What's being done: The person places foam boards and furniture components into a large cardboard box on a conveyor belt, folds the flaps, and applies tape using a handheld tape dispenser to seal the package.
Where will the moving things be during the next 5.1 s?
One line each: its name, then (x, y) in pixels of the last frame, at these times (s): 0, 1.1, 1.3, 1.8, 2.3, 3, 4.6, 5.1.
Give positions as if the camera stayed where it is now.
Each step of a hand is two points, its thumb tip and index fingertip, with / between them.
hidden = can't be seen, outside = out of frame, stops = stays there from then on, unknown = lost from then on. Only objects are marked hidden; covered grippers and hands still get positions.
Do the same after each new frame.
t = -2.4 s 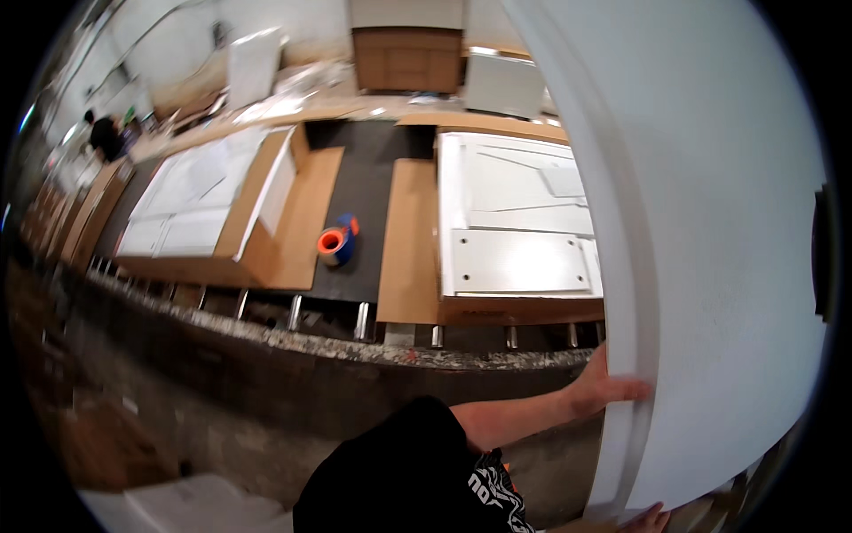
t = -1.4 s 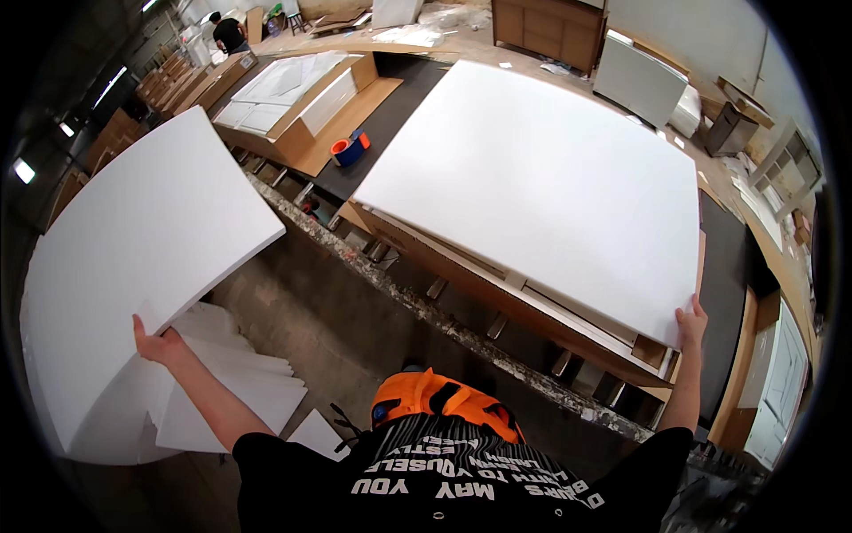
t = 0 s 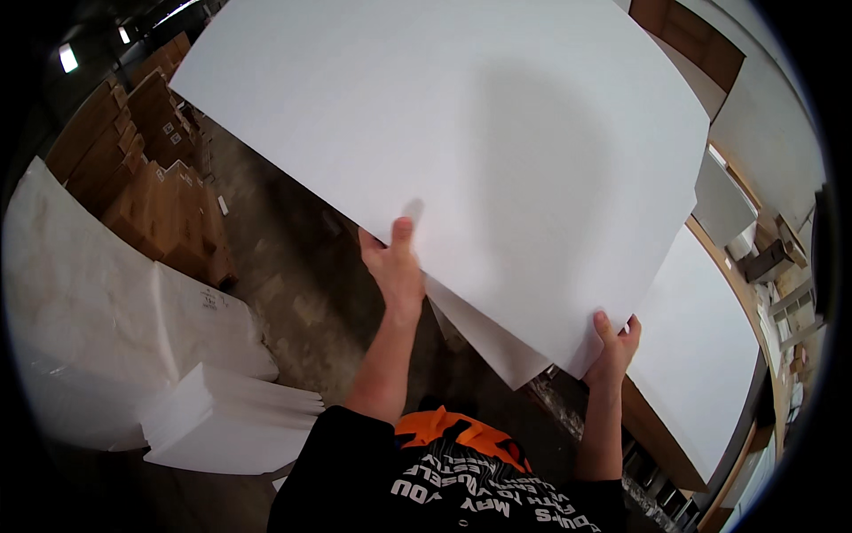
white foam board: (466, 173) (437, 104) (426, 108) (438, 116) hidden hidden (383, 61) (383, 61)
white foam board: (439, 167) (209, 100) (204, 97) (272, 69) (528, 57) outside hidden hidden
left hand: (407, 218)/(389, 204) (141, 188)/(151, 198) (145, 180)/(154, 191) (191, 134)/(199, 143) (353, 79)/(368, 79) (701, 364)/(707, 349) (470, 527)/(466, 513) (451, 527)/(441, 512)
right hand: (599, 313)/(617, 305) (457, 137)/(484, 145) (451, 147)/(487, 147) (438, 147)/(469, 146) (482, 235)/(488, 207) outside unknown

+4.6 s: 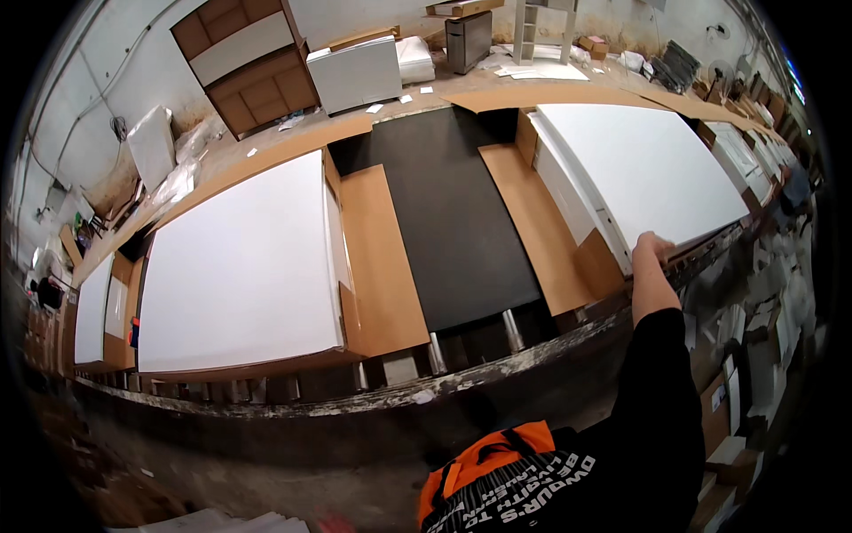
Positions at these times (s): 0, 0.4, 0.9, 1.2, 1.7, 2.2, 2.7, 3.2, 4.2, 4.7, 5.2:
white foam board: hidden hidden outside outside outside outside outside outside (718, 467) hidden hidden
white foam board: hidden hidden hidden hidden hidden hidden hidden hidden (753, 305) (739, 212) (741, 132)
left hand: (311, 521)/(318, 511) (305, 528)/(307, 521) (361, 527)/(362, 526) outside outside outside/(400, 523) (346, 494)/(358, 489) outside (669, 492)/(664, 490) (704, 253)/(700, 239) (733, 193)/(730, 183)
right hand: (650, 235)/(667, 241) (640, 239)/(651, 247) (477, 283)/(480, 260) (358, 355)/(347, 336) (235, 504)/(221, 502) outside outside unknown

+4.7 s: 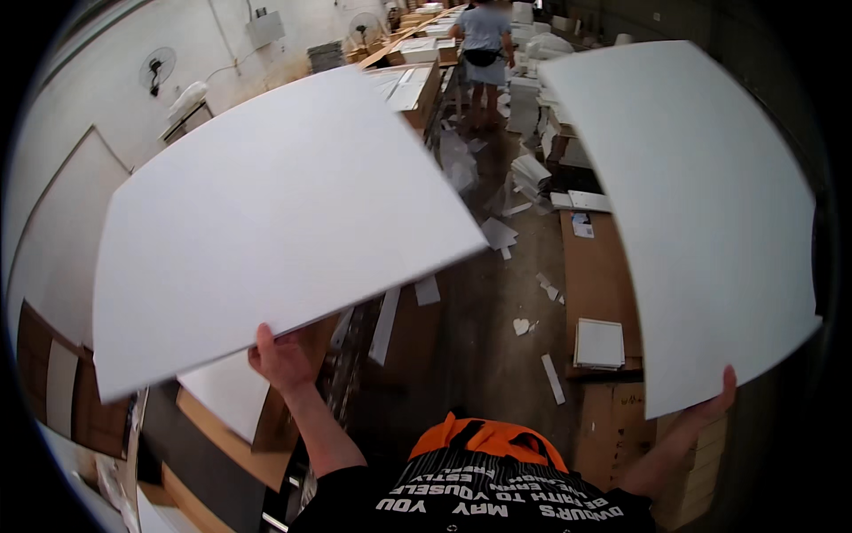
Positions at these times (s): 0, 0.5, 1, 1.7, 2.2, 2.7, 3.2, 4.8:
white foam board: (699, 220) (701, 82) (436, 25) (388, 101) (384, 105) (396, 92) (398, 112) hidden
white foam board: (273, 227) (223, 159) (228, 121) (217, 141) (212, 132) (297, 79) (356, 72) hidden
left hand: (261, 325)/(261, 309) (267, 212)/(267, 201) (291, 178)/(273, 182) (338, 189)/(309, 218) (305, 209)/(299, 205) (324, 117)/(317, 117) (386, 86)/(388, 93) (588, 478)/(591, 471)
right hand: (726, 371)/(720, 352) (691, 151)/(705, 141) (443, 50)/(429, 30) (377, 135)/(370, 126) (374, 141)/(365, 135) (413, 125)/(404, 114) (496, 120)/(493, 117) outside

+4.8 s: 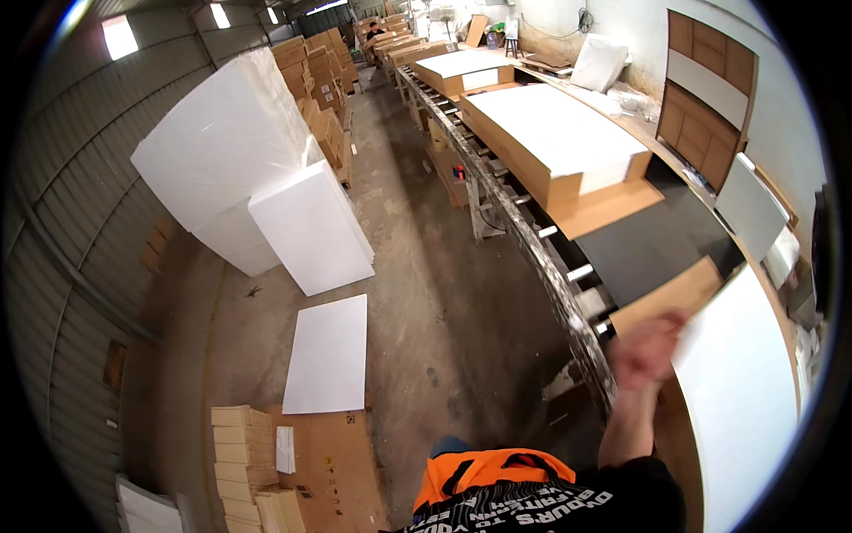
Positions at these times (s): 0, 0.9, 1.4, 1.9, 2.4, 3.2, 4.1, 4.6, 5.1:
white foam board: (462, 61) (462, 61) (462, 61) (462, 61) (462, 61) (462, 78) stops
orange and blue tape dispenser: hidden (465, 94) (465, 94) (472, 98) (476, 100) (450, 82) stops
left hand: (366, 499)/(365, 503) (332, 254)/(331, 257) (346, 234)/(342, 234) (348, 155)/(347, 155) (389, 112)/(391, 112) (423, 71)/(422, 72) stops
right hand: (677, 359)/(656, 353) (418, 105)/(414, 108) (409, 118)/(410, 119) (470, 111)/(482, 105) (475, 113)/(481, 115) (465, 85)/(475, 87) (461, 90)/(469, 92) (430, 85)/(446, 87) (441, 89)/(455, 86)

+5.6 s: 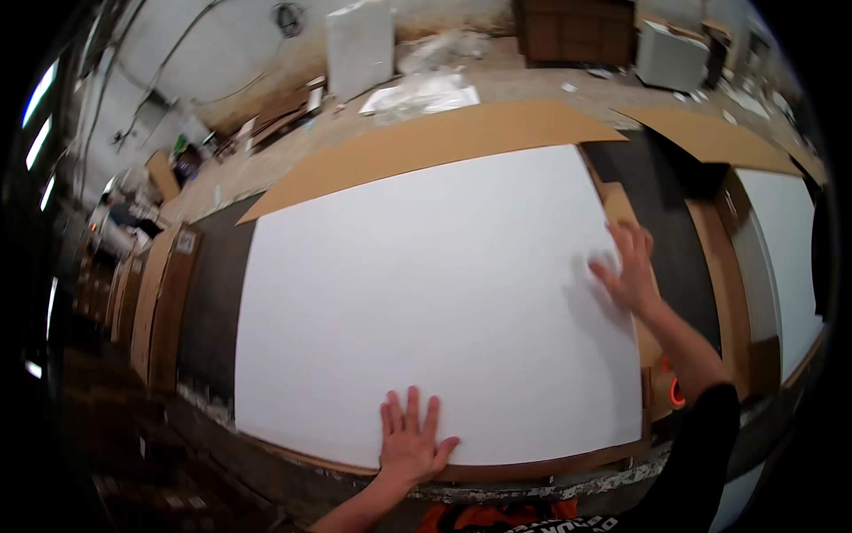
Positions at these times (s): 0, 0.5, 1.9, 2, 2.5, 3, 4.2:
large cardboard box: (433, 313) (440, 305) (452, 286) (453, 286) (438, 322) (436, 304) (521, 328)
left hand: (460, 437)/(437, 398) (450, 456)/(428, 419) (425, 403)/(408, 367) (421, 418)/(413, 390) (345, 445)/(348, 359) (386, 436)/(400, 399) (454, 125)/(446, 124)
right hand: (605, 270)/(621, 234) (632, 136)/(616, 136) (555, 462)/(582, 419) (526, 478)/(547, 443) (525, 454)/(542, 441) (491, 480)/(505, 471) (472, 473)/(477, 461)

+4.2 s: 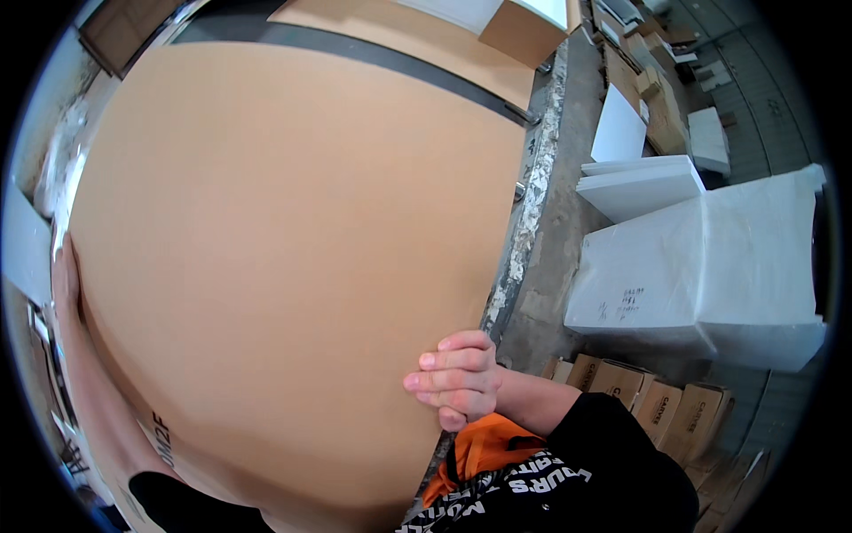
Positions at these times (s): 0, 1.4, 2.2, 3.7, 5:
orange and blue tape dispenser: hidden (547, 214) (465, 357) outside outside
large cardboard box: (293, 253) (231, 329) (246, 432) outside outside
left hand: (64, 230)/(66, 238) (383, 440)/(330, 414) (369, 443)/(317, 425) (353, 526)/(303, 515) outside
right hand: (446, 408)/(429, 390) (567, 238)/(558, 173) (451, 405)/(444, 386) (419, 531)/(375, 520) outside

